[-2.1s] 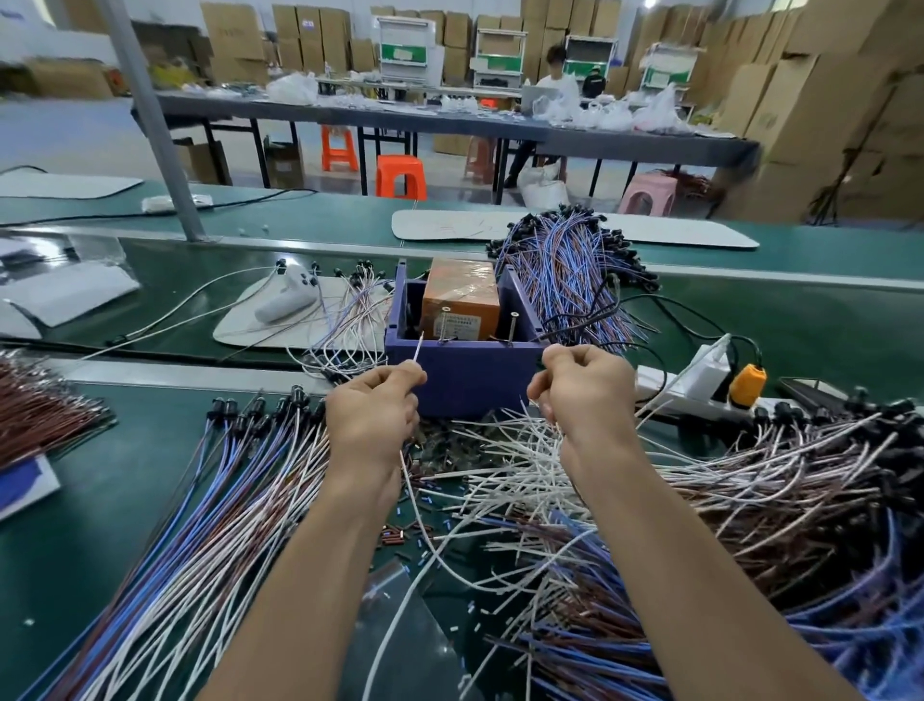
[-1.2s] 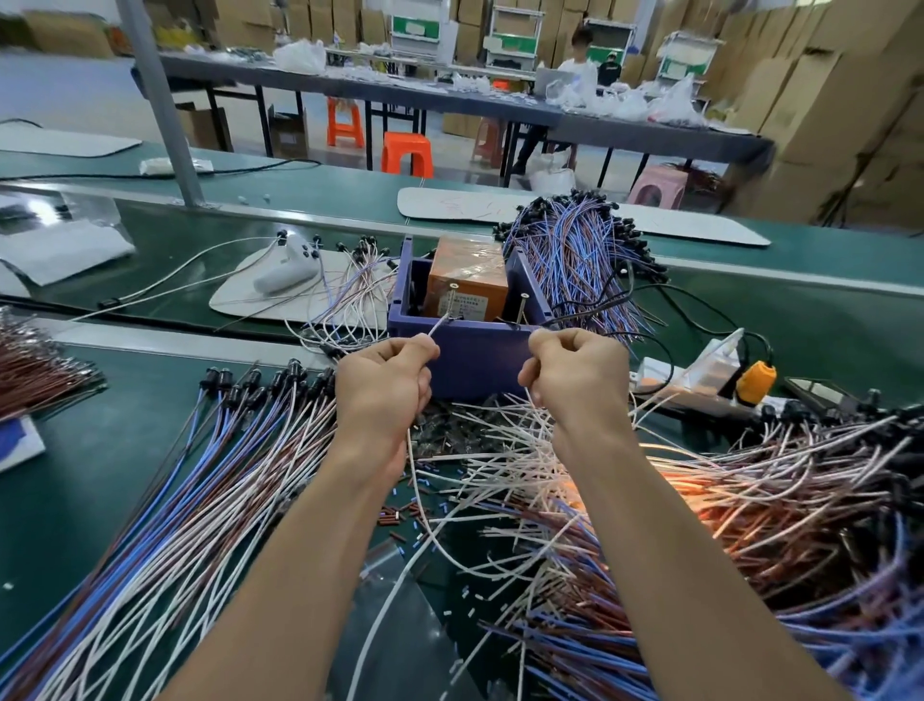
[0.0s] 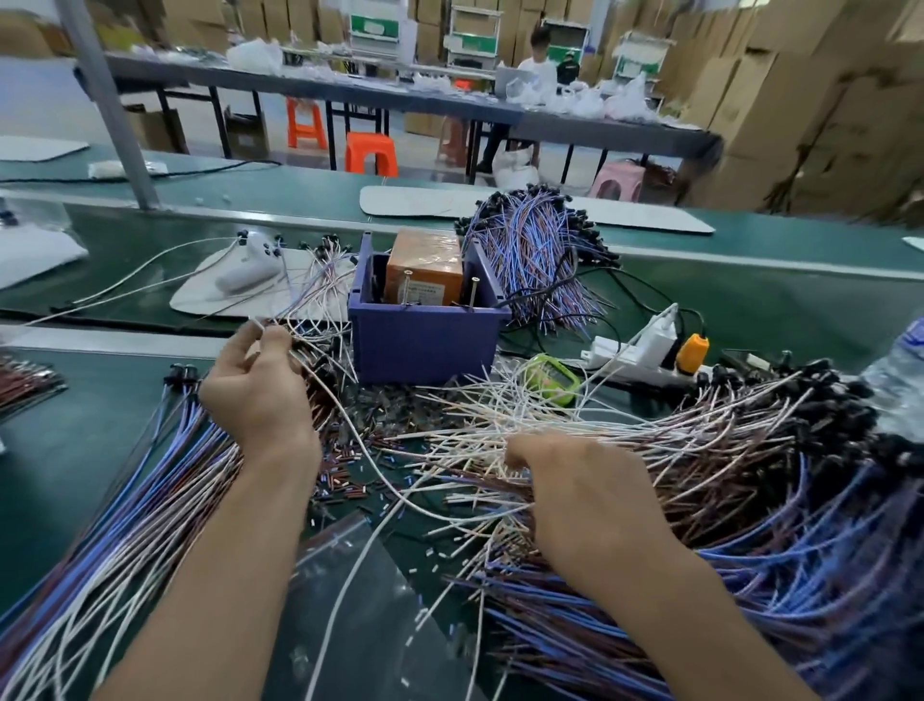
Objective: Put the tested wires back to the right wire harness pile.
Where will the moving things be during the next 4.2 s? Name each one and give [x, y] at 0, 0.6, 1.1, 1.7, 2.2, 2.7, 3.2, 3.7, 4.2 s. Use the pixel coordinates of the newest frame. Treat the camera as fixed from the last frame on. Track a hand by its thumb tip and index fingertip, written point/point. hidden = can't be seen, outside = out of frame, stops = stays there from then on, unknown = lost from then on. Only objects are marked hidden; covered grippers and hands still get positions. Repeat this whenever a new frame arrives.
white and brown wire harness with bulb socket: [399, 494] [574, 400] [691, 392] hidden hidden hidden hidden hidden hidden
blue and brown wire harness with bulb socket: hidden hidden hidden hidden hidden hidden [178, 380] [160, 398] [349, 430]
left hand: [279, 329]/[259, 323] [571, 410]/[586, 416] [616, 404]/[615, 426] [577, 416]/[591, 413] [285, 387]/[304, 383] [196, 420]/[194, 416] [172, 391]/[175, 397] [157, 366]/[159, 353] [278, 468]/[288, 458]
right hand: [545, 485]/[507, 459] [600, 392]/[589, 392] [850, 362]/[800, 374] [636, 413]/[611, 414] [392, 417]/[388, 419] [285, 405]/[256, 382] [222, 381]/[206, 399] [228, 403]/[200, 414] [472, 332]/[436, 334]

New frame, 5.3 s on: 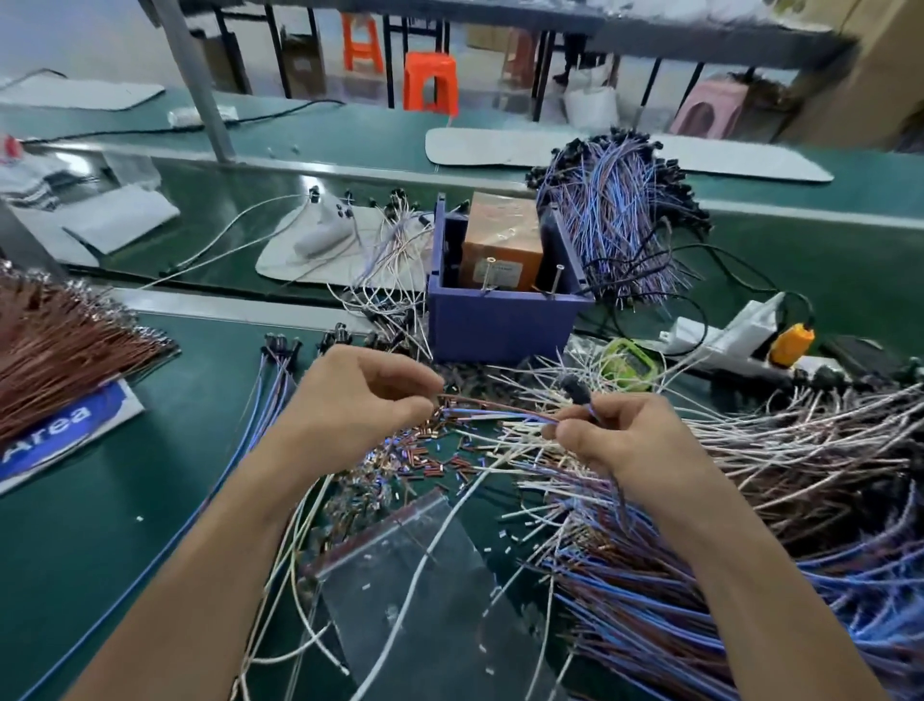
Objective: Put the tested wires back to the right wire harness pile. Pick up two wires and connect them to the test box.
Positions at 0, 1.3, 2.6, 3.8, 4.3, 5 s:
blue and brown wire harness with bulb socket: [513, 413] [614, 464] [490, 432] [510, 435] [532, 464] [760, 542]
left hand: [433, 411]/[446, 383] [501, 398]/[510, 377] [441, 309]/[454, 318] [478, 317]/[487, 327] [537, 338]/[541, 336] [628, 407]/[633, 452]
right hand: [547, 426]/[541, 420] [555, 382]/[579, 385] [589, 352]/[581, 360] [556, 332]/[550, 347] [565, 364]/[565, 377] outside

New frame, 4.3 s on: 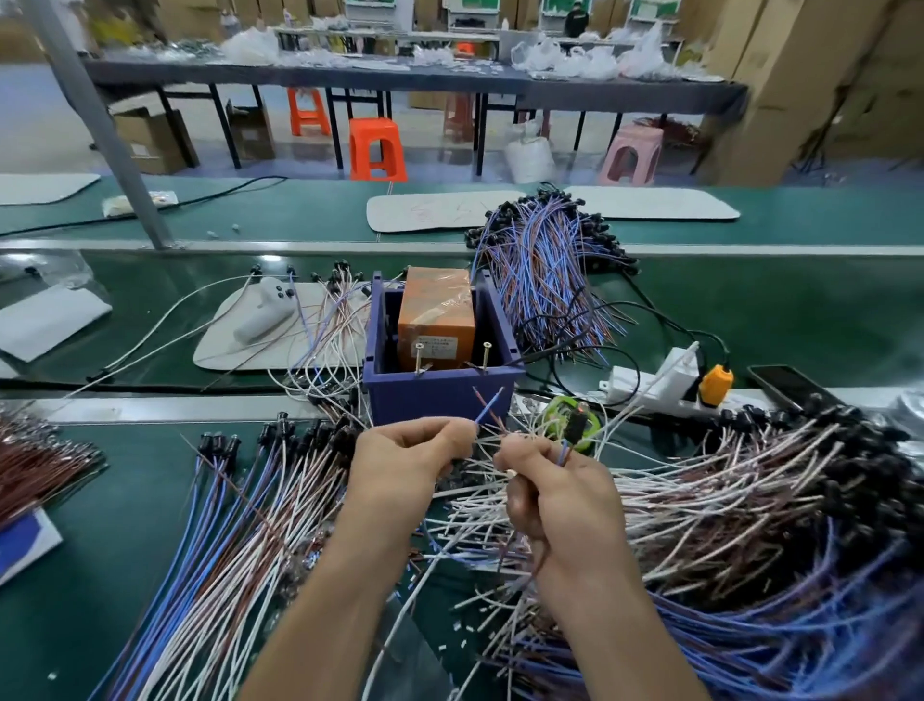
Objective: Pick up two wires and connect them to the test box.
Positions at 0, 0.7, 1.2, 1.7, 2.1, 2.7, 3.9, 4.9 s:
blue and brown wire harness with bulb socket: [476, 559] [705, 611] [729, 662] hidden hidden hidden hidden hidden
blue and brown wire harness with bulb socket: hidden hidden hidden hidden hidden hidden [196, 423] [417, 490]
left hand: [472, 423]/[474, 423] [567, 483]/[576, 530] [572, 538]/[554, 514] [530, 495]/[515, 544] [310, 514]/[303, 503] [153, 522]/[176, 526] [183, 434]/[194, 418] [423, 503]/[427, 506]
right hand: [501, 447]/[500, 464] [911, 574]/[881, 562] [886, 613]/outside [613, 561]/[665, 647] [359, 514]/[365, 541] [279, 526]/[255, 542] [264, 498]/[253, 512] [413, 485]/[431, 522]

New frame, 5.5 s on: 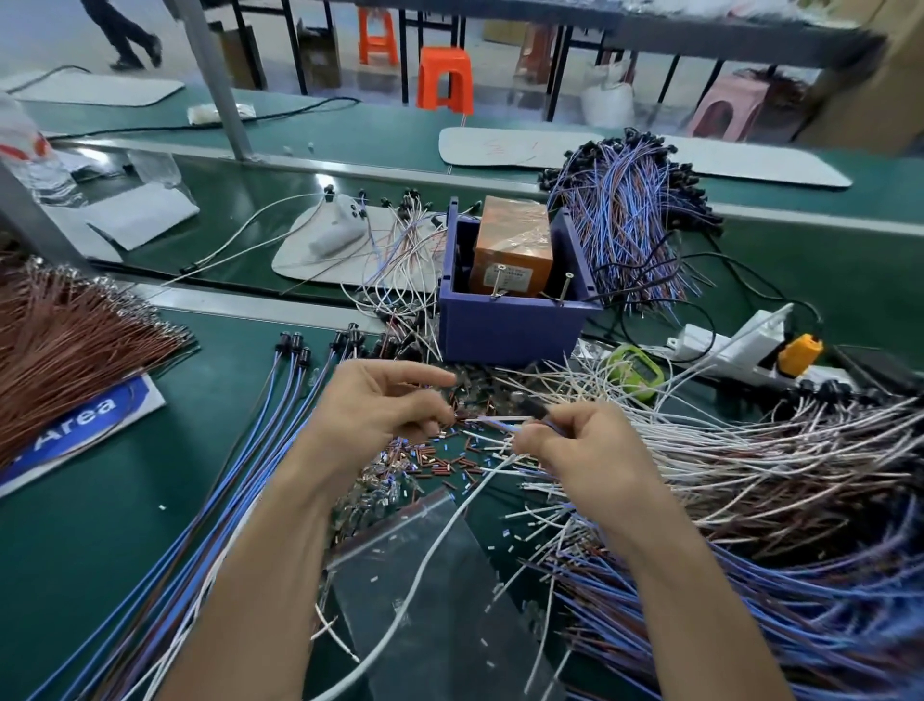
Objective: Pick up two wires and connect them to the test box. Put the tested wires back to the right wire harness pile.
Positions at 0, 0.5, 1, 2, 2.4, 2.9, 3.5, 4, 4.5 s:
blue and brown wire harness with bulb socket: [513, 422] [557, 457] [551, 458] [563, 411] [564, 412] [546, 420] [580, 448] [585, 480] [784, 596]
left hand: [446, 408]/[454, 388] [547, 417]/[560, 408] [500, 360]/[511, 357] [481, 319]/[486, 325] [481, 323]/[487, 326] [472, 328]/[480, 332] [504, 347]/[512, 353] [577, 395]/[586, 408] [603, 495]/[608, 510]
right hand: [513, 433]/[534, 452] [545, 393]/[526, 418] [579, 371]/[559, 379] [591, 335]/[575, 340] [584, 341]/[574, 348] [568, 332]/[555, 342] [572, 352]/[560, 367] [634, 420]/[612, 440] outside

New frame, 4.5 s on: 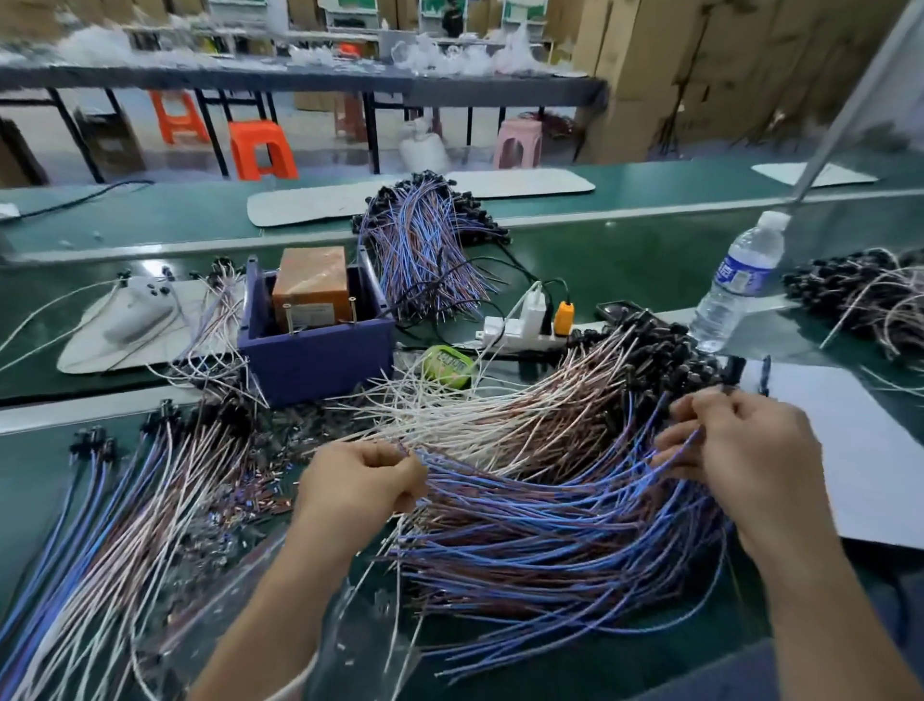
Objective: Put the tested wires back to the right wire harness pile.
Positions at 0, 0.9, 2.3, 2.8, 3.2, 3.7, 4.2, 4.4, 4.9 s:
blue and brown wire harness with bulb socket: hidden hidden [55, 440] [247, 419] [325, 429] [405, 433] [387, 444] [348, 448] [348, 448]
left hand: [421, 473]/[425, 483] [401, 441]/[385, 476] [64, 436]/[52, 468] [208, 453]/[223, 454] [329, 457]/[337, 453] [272, 418]/[276, 409] [356, 403]/[360, 401] [299, 384]/[313, 382] [301, 362]/[312, 359]
right hand: [706, 394]/[672, 418] [568, 412]/[614, 480] [152, 461]/[150, 491] [346, 323]/[322, 330] [312, 423]/[299, 433] [373, 420]/[367, 441] [361, 399]/[344, 404] [391, 371]/[367, 381] [403, 354]/[390, 367]

